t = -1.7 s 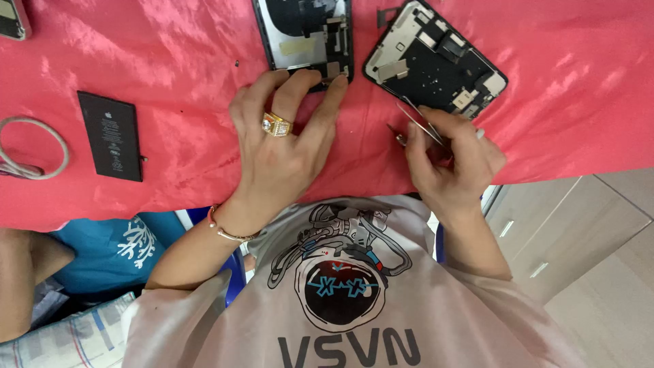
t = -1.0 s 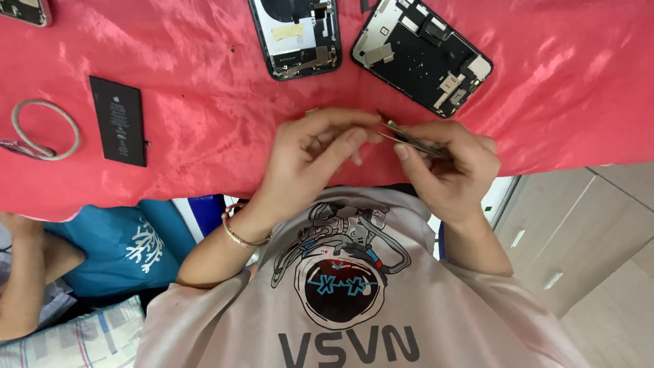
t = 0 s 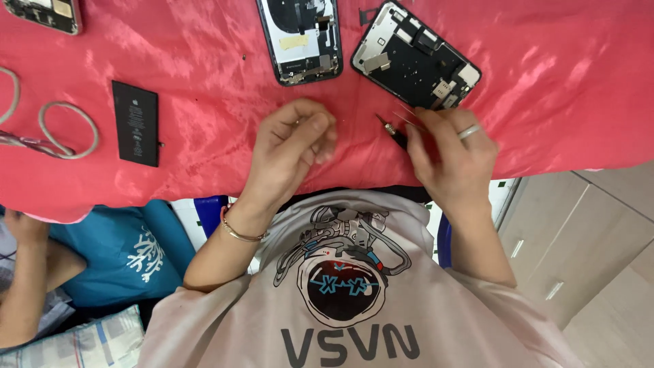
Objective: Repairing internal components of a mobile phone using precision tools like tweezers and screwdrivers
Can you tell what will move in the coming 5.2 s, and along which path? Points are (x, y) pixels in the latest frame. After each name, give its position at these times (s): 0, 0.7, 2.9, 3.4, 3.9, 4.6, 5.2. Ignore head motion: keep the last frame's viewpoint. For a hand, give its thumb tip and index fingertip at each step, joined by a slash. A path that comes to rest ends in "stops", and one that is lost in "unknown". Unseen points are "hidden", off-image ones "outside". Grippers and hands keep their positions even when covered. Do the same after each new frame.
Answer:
black-handled precision screwdriver: (399, 137) (409, 158) hidden hidden (405, 186) (401, 187) (408, 190)
left hand: (322, 119)/(334, 115) (330, 138)/(343, 136) (328, 144)/(338, 145) (321, 144)/(330, 145) (339, 159)/(353, 159) (352, 168)/(367, 164) (364, 176)/(371, 174)
right hand: (412, 122)/(417, 114) (400, 166)/(405, 155) unknown

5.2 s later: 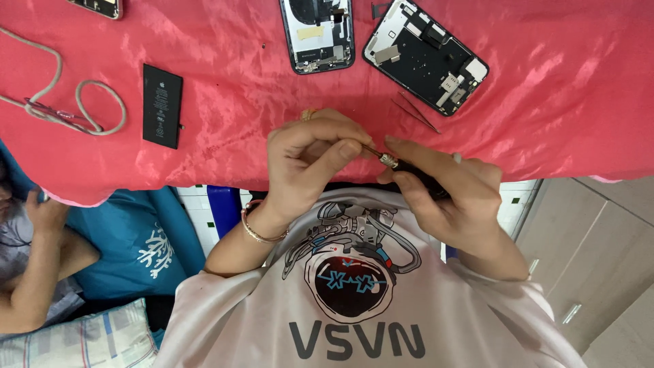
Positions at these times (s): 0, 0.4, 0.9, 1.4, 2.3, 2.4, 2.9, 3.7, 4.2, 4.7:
open phone back housing: (317, 18) (317, 18) (317, 18) (317, 18) (318, 3) (319, 2) (283, 16) (270, 71) (292, 83) (333, 93)
black-handled precision screwdriver: (404, 168) (394, 154) (384, 139) (380, 100) (389, 25) (389, 24) (394, 59) (404, 146) stops
left hand: (358, 141)/(365, 140) (352, 140)/(366, 138) (339, 120)/(357, 108) (303, 67)/(283, 34) (324, 64)/(274, 4) (325, 66)/(280, 17) (322, 82)/(292, 25) (341, 133)/(334, 130) (346, 138)/(340, 123) (355, 145)/(345, 110)
right hand: (399, 172)/(395, 142) (398, 169)/(377, 145) (390, 141)/(365, 114) (386, 99)/(366, 75) (396, 29)/outside (397, 29)/outside (405, 65)/(377, 31) (405, 141)/(377, 120) (408, 141)/(380, 121) (409, 144)/(381, 125)

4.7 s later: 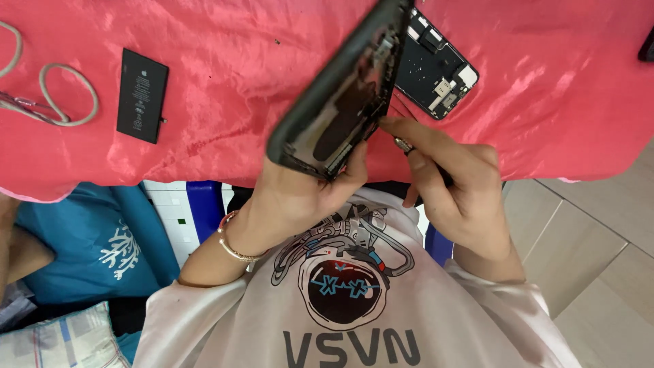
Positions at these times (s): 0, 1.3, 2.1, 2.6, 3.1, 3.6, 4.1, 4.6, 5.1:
open phone back housing: (342, 92) (360, 71) (355, 70) (347, 64) (332, 61) (326, 61) (310, 57) (296, 59) (297, 90)
black-handled precision screwdriver: (415, 153) (415, 131) (414, 125) (413, 121) (415, 126) (417, 129) (426, 132) (430, 139) (429, 138)
left hand: (364, 147)/(357, 111) (363, 129)/(347, 88) (363, 124)/(341, 79) (362, 117)/(341, 62) (361, 122)/(336, 82) (360, 123)/(335, 91) (360, 126)/(340, 89) (359, 132)/(332, 97) (365, 144)/(344, 115)
right hand: (420, 148)/(391, 127) (423, 127)/(386, 109) (422, 121)/(389, 103) (417, 121)/(409, 113) (420, 125)/(409, 114) (425, 131)/(409, 117) (437, 129)/(418, 119) (441, 133)/(417, 123) (428, 140)/(430, 119)

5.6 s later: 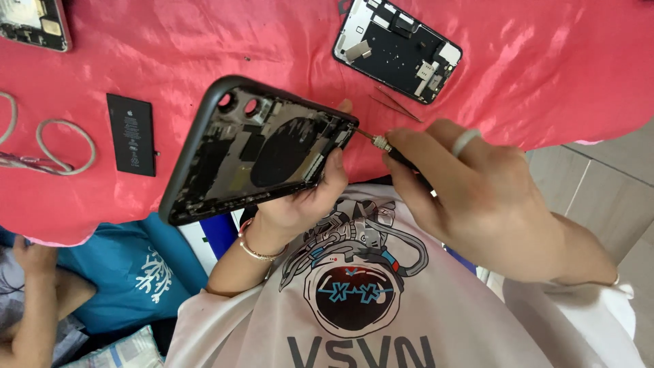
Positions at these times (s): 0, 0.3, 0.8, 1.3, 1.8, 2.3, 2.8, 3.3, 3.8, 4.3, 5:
open phone back housing: (257, 148) (260, 140) (267, 111) (256, 113) (235, 101) (236, 89) (236, 92) (234, 97) (235, 98) (246, 107) (261, 107)
black-handled precision screwdriver: (399, 155) (389, 145) (386, 142) (388, 144) (391, 148) (390, 152) (388, 153) (389, 156) (388, 158) (390, 140) hidden
left hand: (344, 156)/(335, 126) (343, 155)/(326, 130) (334, 147)/(315, 136) (333, 149)/(312, 136) (331, 154)/(292, 125) (325, 152)/(285, 124) (324, 156)/(283, 129) (323, 156)/(283, 128) (325, 157)/(287, 130) (334, 145)/(292, 111) (342, 143)/(311, 112)
right hand: (397, 160)/(396, 136) (390, 143)/(392, 111) (440, 146)/(388, 129) (393, 156)/(396, 121) (396, 160)/(399, 128) (399, 165)/(397, 135) (398, 165)/(397, 135) (400, 166)/(395, 139) (398, 170)/(393, 142) (422, 164)/(394, 122) (429, 156)/(419, 141)

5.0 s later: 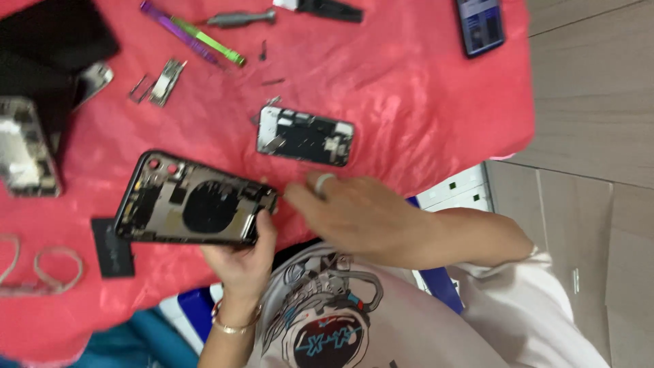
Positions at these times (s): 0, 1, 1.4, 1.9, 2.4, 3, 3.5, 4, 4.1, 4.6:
open phone back housing: (194, 202) (198, 207) (198, 212) (211, 204) (220, 192) (231, 185) (217, 194) (222, 200) (217, 198) (212, 178)
black-handled precision screwdriver: hidden (293, 209) (293, 211) (294, 210) (292, 208) (294, 205) (288, 206) (297, 207) (296, 205) (318, 177)
left hand: (266, 213)/(236, 197) (265, 223)/(242, 217) (269, 226)/(226, 216) (268, 222)/(256, 216) (248, 227)/(231, 209) (252, 222)/(235, 196) (253, 222)/(240, 216) (262, 224)/(251, 219) (259, 220)/(260, 210) (265, 200)/(241, 186)
right hand: (316, 209)/(305, 200) (298, 214)/(288, 199) (295, 217)/(287, 201) (296, 219)/(291, 201) (287, 213)/(288, 199) (287, 210)/(285, 196) (283, 211)/(280, 198) (288, 216)/(286, 198) (291, 215)/(286, 194) (330, 202)/(314, 184)

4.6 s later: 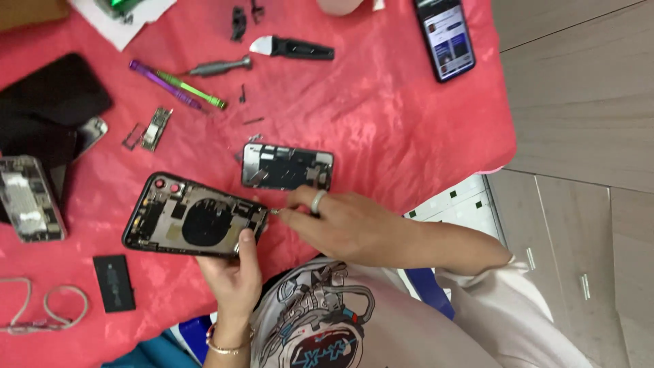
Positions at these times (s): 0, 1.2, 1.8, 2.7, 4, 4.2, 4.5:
open phone back housing: (194, 217) (184, 202) (180, 211) (179, 213) (174, 242) (178, 241) (190, 241)
black-handled precision screwdriver: (289, 212) (499, 27) (477, 4) (417, 96) (278, 246) (277, 246) (272, 242)
left hand: (245, 234)/(223, 222) (230, 221)/(208, 204) (225, 227)/(207, 213) (232, 237)/(207, 223) (245, 262)/(223, 257) (245, 260)/(229, 258) (245, 257)/(240, 262)
right hand: (300, 234)/(287, 217) (474, 33)/(471, 33) (470, 5)/outside (418, 103)/(413, 90) (283, 245)/(272, 236) stops

